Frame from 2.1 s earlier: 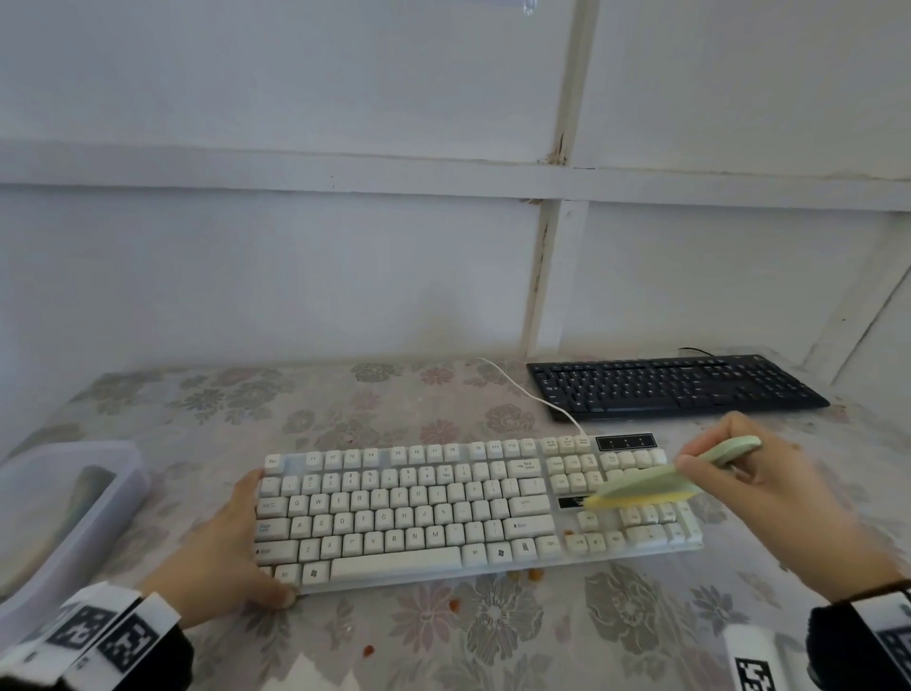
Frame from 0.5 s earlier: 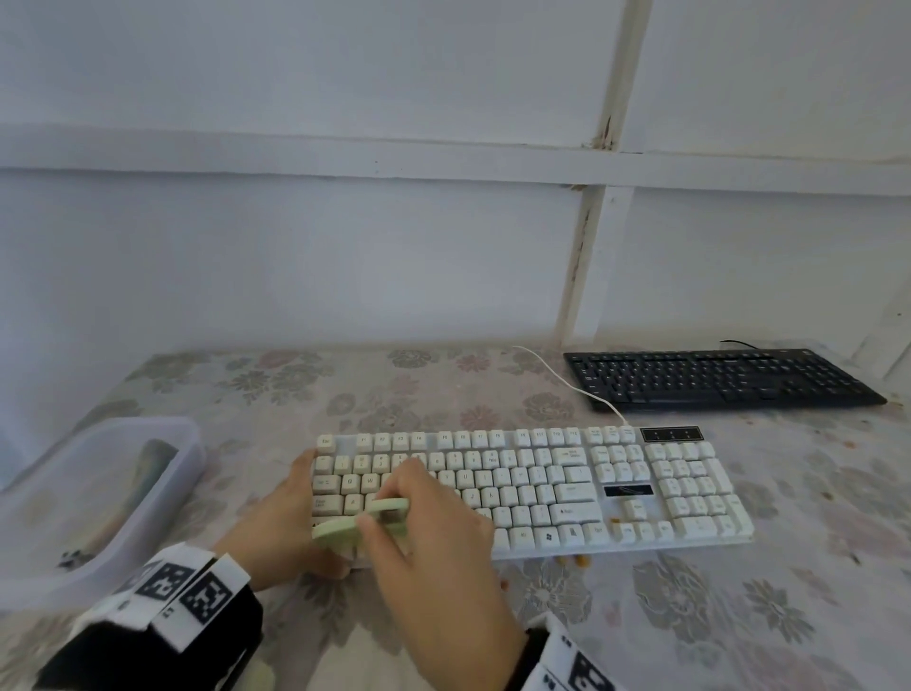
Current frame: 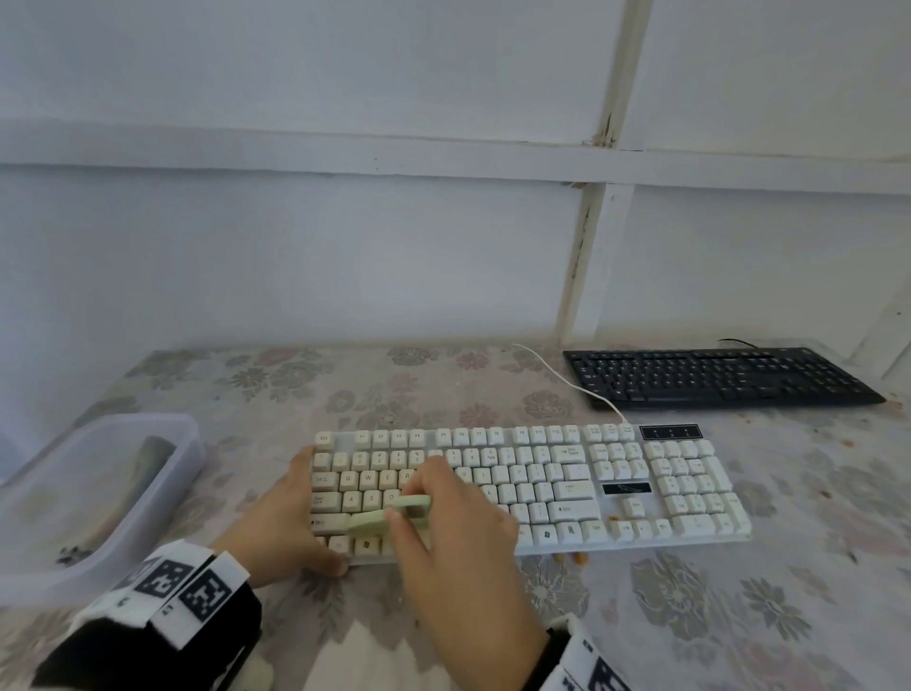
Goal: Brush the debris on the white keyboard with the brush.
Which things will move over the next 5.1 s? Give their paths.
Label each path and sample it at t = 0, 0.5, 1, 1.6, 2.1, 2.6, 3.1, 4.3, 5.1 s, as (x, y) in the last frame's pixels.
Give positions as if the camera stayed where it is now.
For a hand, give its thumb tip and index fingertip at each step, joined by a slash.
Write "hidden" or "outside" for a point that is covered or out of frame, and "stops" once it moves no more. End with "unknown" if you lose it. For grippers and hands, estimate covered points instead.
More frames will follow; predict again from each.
green hand brush with yellow bristles: (382, 519) (437, 512) (476, 511) (326, 519) (337, 511) (328, 524) (395, 521) (568, 499) (650, 493)
right hand: (382, 495)/(392, 496) (446, 488)/(458, 500) (484, 499)/(498, 499) (332, 502)/(345, 499) (343, 483)/(359, 484) (338, 501)/(351, 501) (404, 504)/(421, 513) (590, 482)/(602, 490) (669, 476)/(679, 479)

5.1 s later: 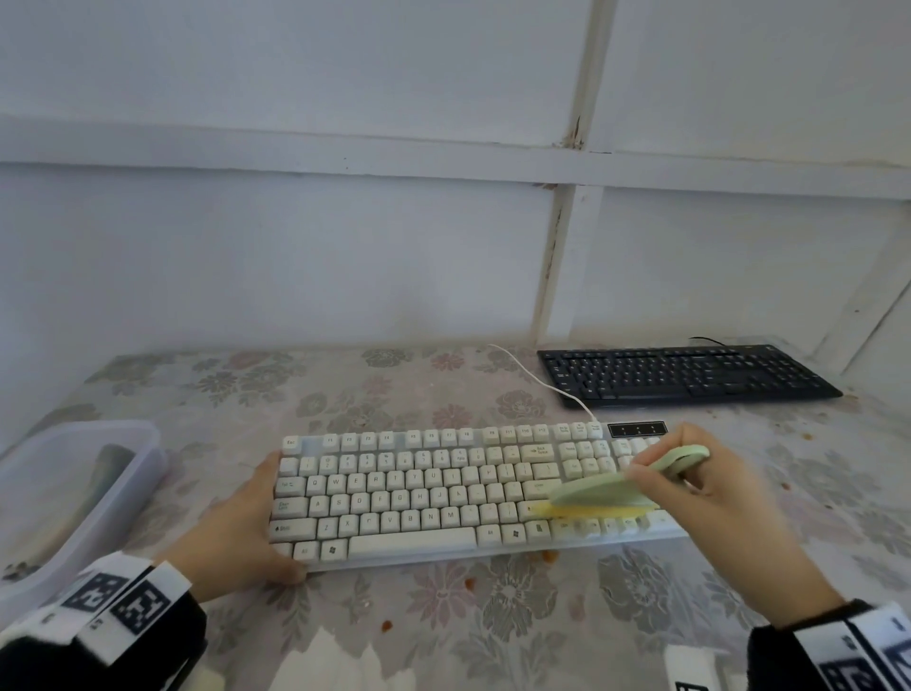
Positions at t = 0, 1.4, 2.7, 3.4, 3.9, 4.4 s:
green hand brush with yellow bristles: (612, 490) (726, 492) (438, 545) (534, 526) (582, 520) (652, 519)
right hand: (631, 472)/(640, 475) (740, 472)/(754, 471) (452, 536)/(459, 542) (550, 513)/(560, 523) (602, 511)/(615, 521) (673, 511)/(686, 513)

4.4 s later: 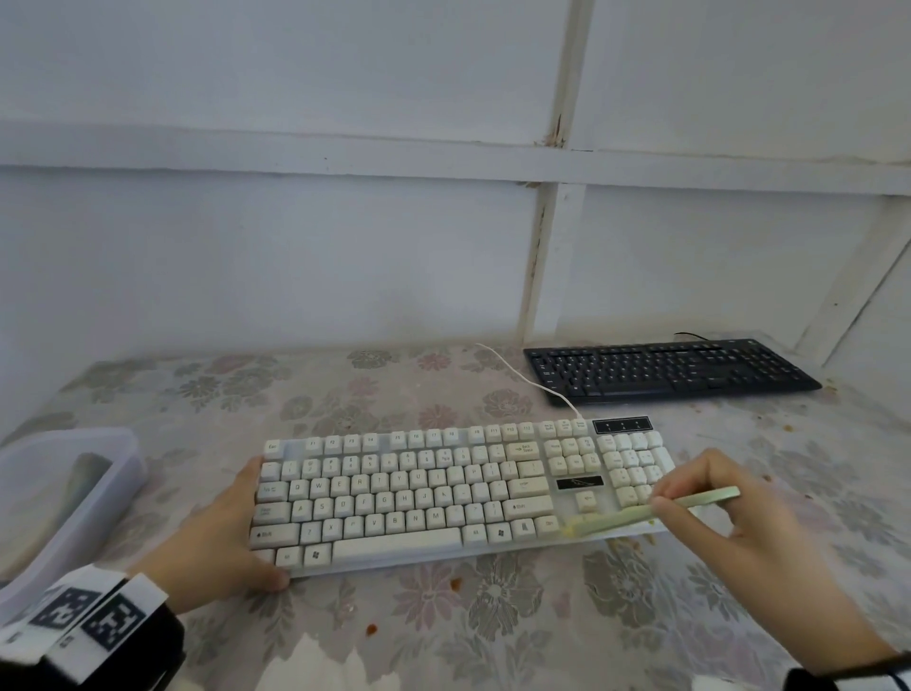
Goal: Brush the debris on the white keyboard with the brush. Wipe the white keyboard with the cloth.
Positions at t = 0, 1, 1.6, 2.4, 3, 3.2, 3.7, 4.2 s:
green hand brush with yellow bristles: (633, 514) (731, 503) (767, 506) (782, 465) (760, 458) (667, 424) (194, 429) outside
white keyboard: (470, 494) (468, 495) (468, 495) (474, 496) (475, 492) (469, 492) (410, 465) (410, 465)
left hand: (294, 586)/(290, 451) (295, 584)/(290, 453) (296, 589)/(297, 454) (289, 578)/(290, 484) (295, 553)/(277, 468) (293, 553)/(294, 465) outside/(33, 442) outside
right hand: (653, 506)/(666, 507) (758, 489)/(771, 490) (793, 494)/(805, 496) (816, 447)/(771, 446) (820, 435)/(778, 427) (741, 417)/(689, 395) (242, 365)/(247, 370) outside

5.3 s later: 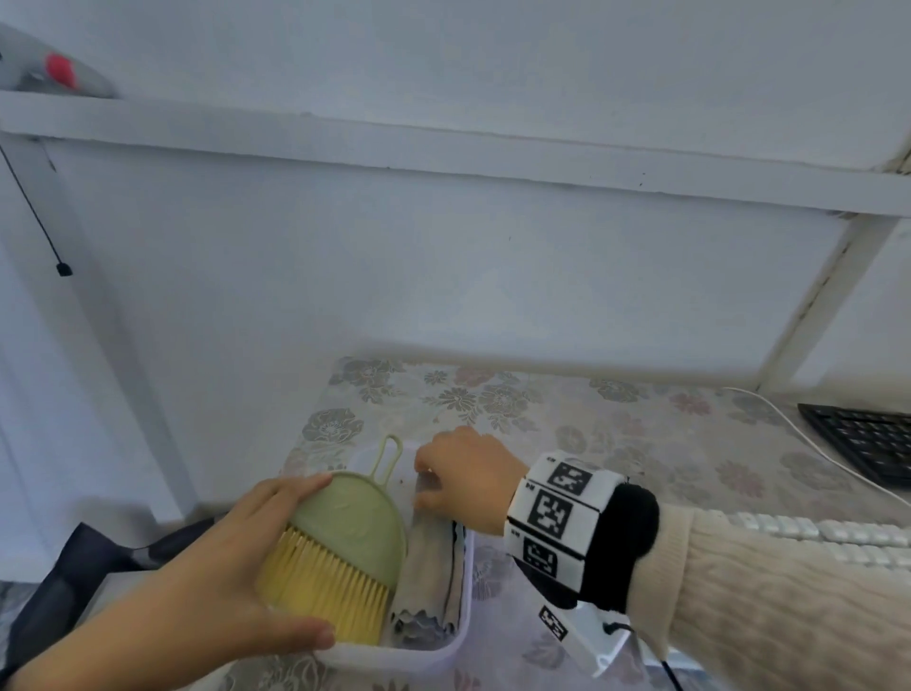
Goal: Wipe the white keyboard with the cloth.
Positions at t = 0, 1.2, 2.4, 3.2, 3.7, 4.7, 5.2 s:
grey cloth: (430, 567) (566, 476) (797, 531) (641, 493) (793, 515) (662, 505) (902, 521)
white keyboard: (826, 539) (826, 539) (910, 610) outside outside stops
left hand: (332, 659)/(346, 469) (529, 629)/(479, 434) (725, 614)/(652, 492) (707, 659)/(626, 496) (713, 664)/(631, 496) (713, 654)/(627, 504) (721, 656)/(643, 514)
right hand: (418, 485)/(429, 473) (550, 394)/(516, 367) (791, 545)/(741, 495) (638, 476)/(612, 476) (761, 505)/(796, 531) (645, 492)/(656, 511) (895, 515)/(883, 520)

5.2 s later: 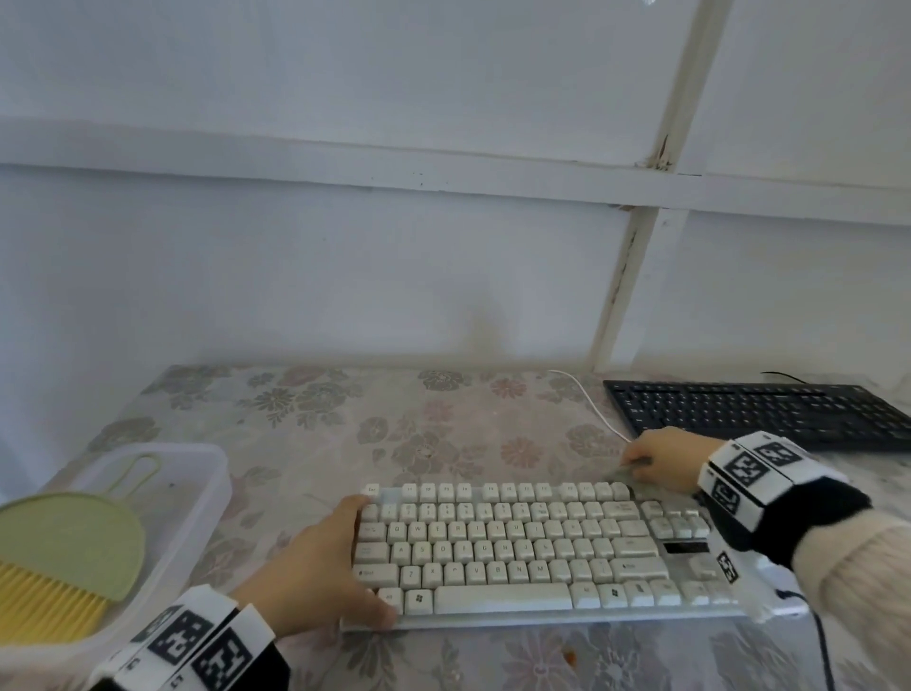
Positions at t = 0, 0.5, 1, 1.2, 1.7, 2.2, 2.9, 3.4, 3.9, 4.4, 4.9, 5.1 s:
grey cloth: (629, 477) (382, 476) (565, 480) (634, 476) (700, 477) (699, 478) (400, 475) (398, 485) (398, 496) (432, 491) (431, 478) (441, 496)
right hand: (624, 472)/(625, 478) (385, 465)/(389, 472) (553, 475)/(568, 487) (632, 468)/(631, 477) (709, 471)/(690, 472) (703, 472)/(685, 471) (393, 465)/(396, 476) (411, 476)/(407, 471) (408, 488)/(380, 490) (443, 483)/(411, 482) (436, 463)/(412, 465) (448, 483)/(423, 484)

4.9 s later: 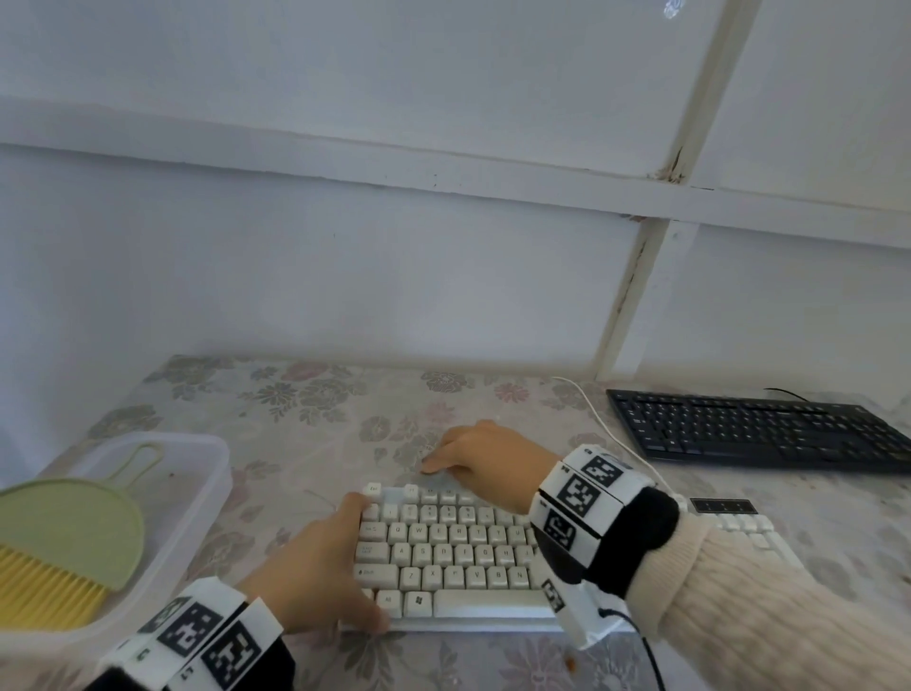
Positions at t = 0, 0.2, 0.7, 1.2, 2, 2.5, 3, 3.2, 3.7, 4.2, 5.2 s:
grey cloth: (434, 480) (444, 498) (488, 489) (487, 494) (550, 492) (575, 497) (563, 496) (564, 487) (619, 498) (619, 500) (656, 502)
right hand: (440, 465)/(416, 466) (452, 485)/(425, 485) (482, 476)/(480, 484) (485, 496)/(484, 484) (542, 487)/(539, 494) (562, 488)/(554, 493) (567, 486)/(554, 486) (567, 480)/(568, 477) (625, 489)/(609, 494) (623, 493)/(617, 505) (655, 501)/(638, 499)

